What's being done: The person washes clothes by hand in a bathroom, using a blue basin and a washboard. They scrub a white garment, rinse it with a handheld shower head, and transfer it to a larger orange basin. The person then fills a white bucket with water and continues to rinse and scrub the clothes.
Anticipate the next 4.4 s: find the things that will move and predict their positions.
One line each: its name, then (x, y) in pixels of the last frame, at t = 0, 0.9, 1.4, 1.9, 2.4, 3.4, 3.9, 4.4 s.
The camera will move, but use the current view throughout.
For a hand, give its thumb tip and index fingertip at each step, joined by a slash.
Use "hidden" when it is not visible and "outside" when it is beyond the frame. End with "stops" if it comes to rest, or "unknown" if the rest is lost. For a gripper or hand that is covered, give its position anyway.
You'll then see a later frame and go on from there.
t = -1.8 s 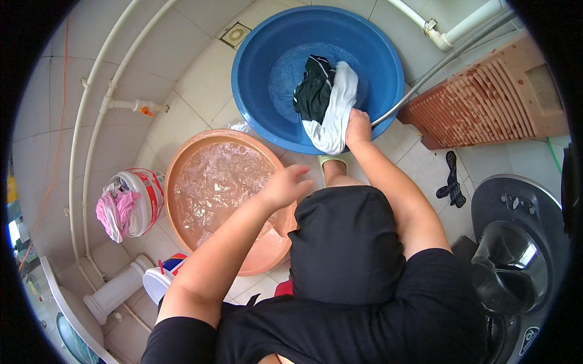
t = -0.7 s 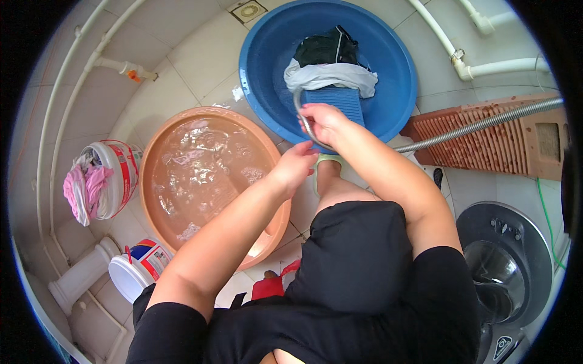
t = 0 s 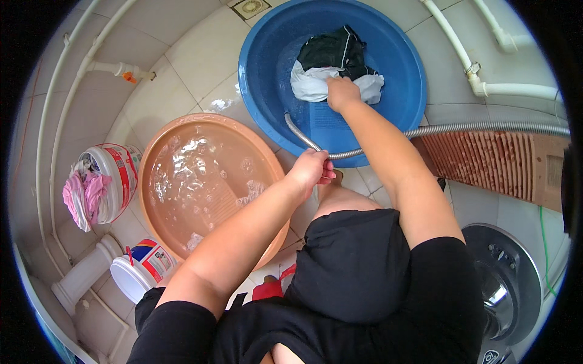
white and dark green garment: (334, 70) (363, 105) (346, 107) (349, 101) (349, 101) (349, 101) (366, 84) (423, 46)
flexible metal shower hose: (405, 135) (421, 126) (422, 72) (422, 72) (445, 62) (417, 100) (414, 131) (418, 147)
left hand: (326, 151)/(328, 158) (329, 111)/(334, 114) (225, 187)/(227, 178) (218, 235)/(220, 222) (263, 193)/(264, 183) (319, 106)/(324, 111) (309, 85)/(308, 77) (332, 130)/(329, 127)
right hand: (332, 96)/(330, 81) (354, 155)/(351, 137) (334, 131)/(337, 114) (337, 117)/(339, 109) (405, 52)/(404, 37) (333, 164)/(330, 150) (396, 96)/(396, 97) (469, 33)/(475, 21)

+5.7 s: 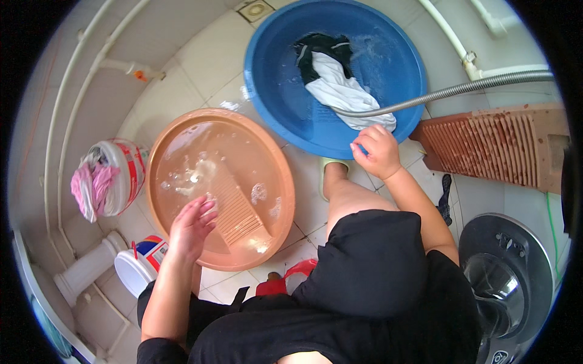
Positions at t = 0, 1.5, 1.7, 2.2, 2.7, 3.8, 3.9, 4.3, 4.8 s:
pink and white garment: (92, 187) (99, 193) (102, 166) (178, 144) (209, 134) (243, 170) (250, 154) (264, 178) (242, 139)
left hand: (197, 202)/(205, 197) (81, 283)/(81, 278) (81, 284)/(80, 277) (89, 263)/(89, 255) (93, 257)/(94, 247) (89, 265)/(91, 257) (90, 263)/(92, 254) (93, 262)/(96, 252) (94, 264)/(98, 253)
right hand: (355, 146)/(360, 145) (108, 191)/(102, 172) (137, 174)/(135, 152) (200, 180)/(189, 162) (233, 175)/(237, 153) (230, 197)/(213, 183) (230, 185)/(223, 167) (198, 163)/(200, 150) (240, 181)/(227, 163)

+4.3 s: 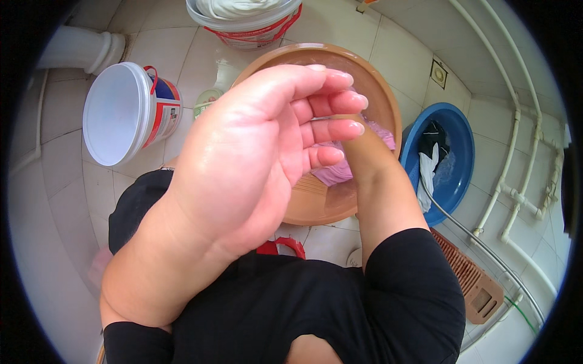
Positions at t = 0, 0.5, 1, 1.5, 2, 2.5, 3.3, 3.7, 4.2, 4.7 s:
pink and white garment: (344, 164) (365, 128) (372, 121) (358, 137) (396, 179) (351, 157) (348, 107) (354, 134) (476, 149) (440, 154)
left hand: (301, 64)/(345, 77) (293, 67)/(337, 79) (296, 65)/(338, 77) (317, 58)/(360, 75) (290, 37)/(327, 52) (303, 37)/(344, 55) (320, 76)/(351, 92) (347, 80)/(375, 98) (337, 57)/(367, 74) (317, 30)/(354, 48)
right hand: (310, 92)/(317, 84) (322, 143)/(327, 120) (333, 118)/(342, 114) (316, 164)/(317, 153) (446, 213)/(438, 162) (350, 112)/(364, 96) (338, 135)/(351, 126) (341, 140)/(343, 134) (534, 204)/(536, 155) (502, 193)/(501, 136)

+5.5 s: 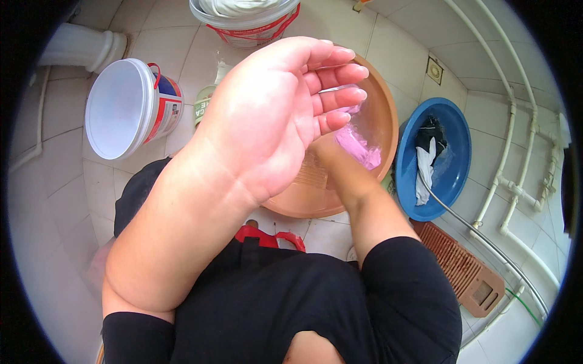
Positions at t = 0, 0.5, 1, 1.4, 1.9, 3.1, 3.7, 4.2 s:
pink and white garment: (355, 144) (344, 161) (346, 160) (353, 146) (356, 146) (348, 115) (365, 128) (389, 145)
left hand: (323, 42)/(355, 58) (330, 50)/(362, 67) (330, 56)/(362, 74) (322, 49)/(356, 67) (289, 12)/(319, 23) (285, 32)/(323, 46) (317, 40)/(345, 55) (322, 144)/(334, 78)
right hand: (304, 130)/(319, 108) (337, 128)/(345, 125) (335, 123)/(348, 116) (314, 144)/(323, 125) (380, 157)/(372, 134) (314, 125)/(312, 113) (331, 140)/(342, 125) (451, 160)/(450, 123)

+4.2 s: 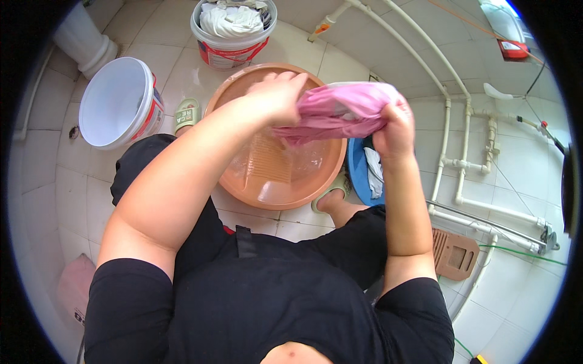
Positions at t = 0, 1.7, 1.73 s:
pink and white garment: (339, 111) (324, 129) (322, 130)
left hand: (294, 117)/(300, 77) (330, 107)/(337, 100) (328, 106)/(335, 100)
right hand: (381, 111)/(375, 88) (356, 140)/(361, 127) (352, 145)/(358, 130)

